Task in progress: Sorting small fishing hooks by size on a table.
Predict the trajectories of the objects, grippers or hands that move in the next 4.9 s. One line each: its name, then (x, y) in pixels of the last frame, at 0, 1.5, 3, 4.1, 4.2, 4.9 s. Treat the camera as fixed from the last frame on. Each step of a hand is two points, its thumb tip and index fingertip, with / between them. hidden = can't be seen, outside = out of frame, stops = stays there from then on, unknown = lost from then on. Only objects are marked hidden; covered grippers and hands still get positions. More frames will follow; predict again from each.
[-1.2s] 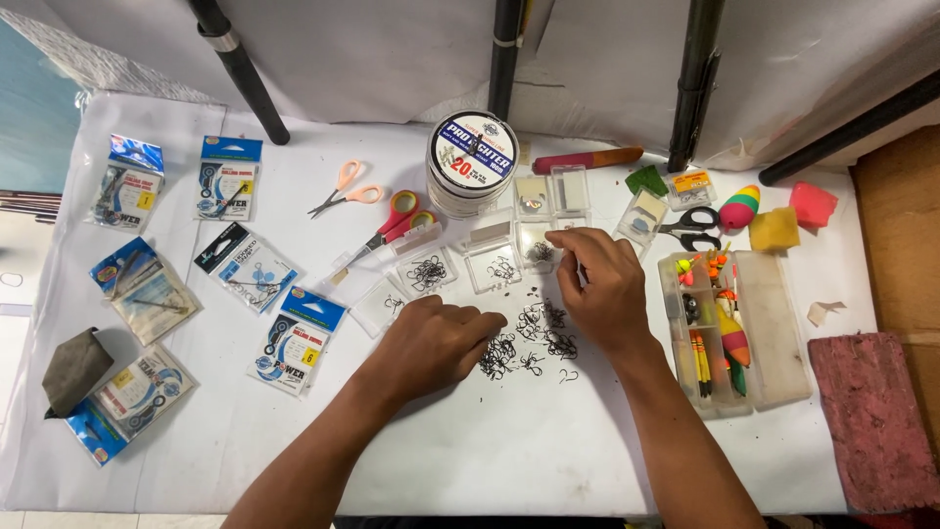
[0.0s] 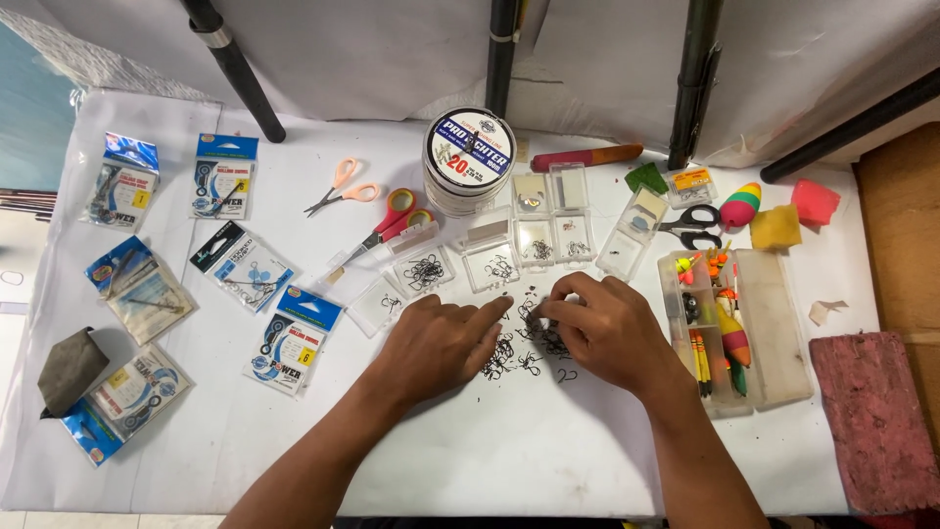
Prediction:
small black fishing hook: hidden (498, 312) (453, 288) hidden hidden hidden
left hand: (492, 329)/(504, 305) (478, 326)/(482, 327) (434, 293)/(438, 290) (437, 313)/(443, 315) (452, 321)/(465, 321) (490, 311)/(485, 302)
right hand: (563, 308)/(545, 318) (522, 313)/(513, 305) (525, 300)/(520, 278) (515, 323)/(501, 312) stops

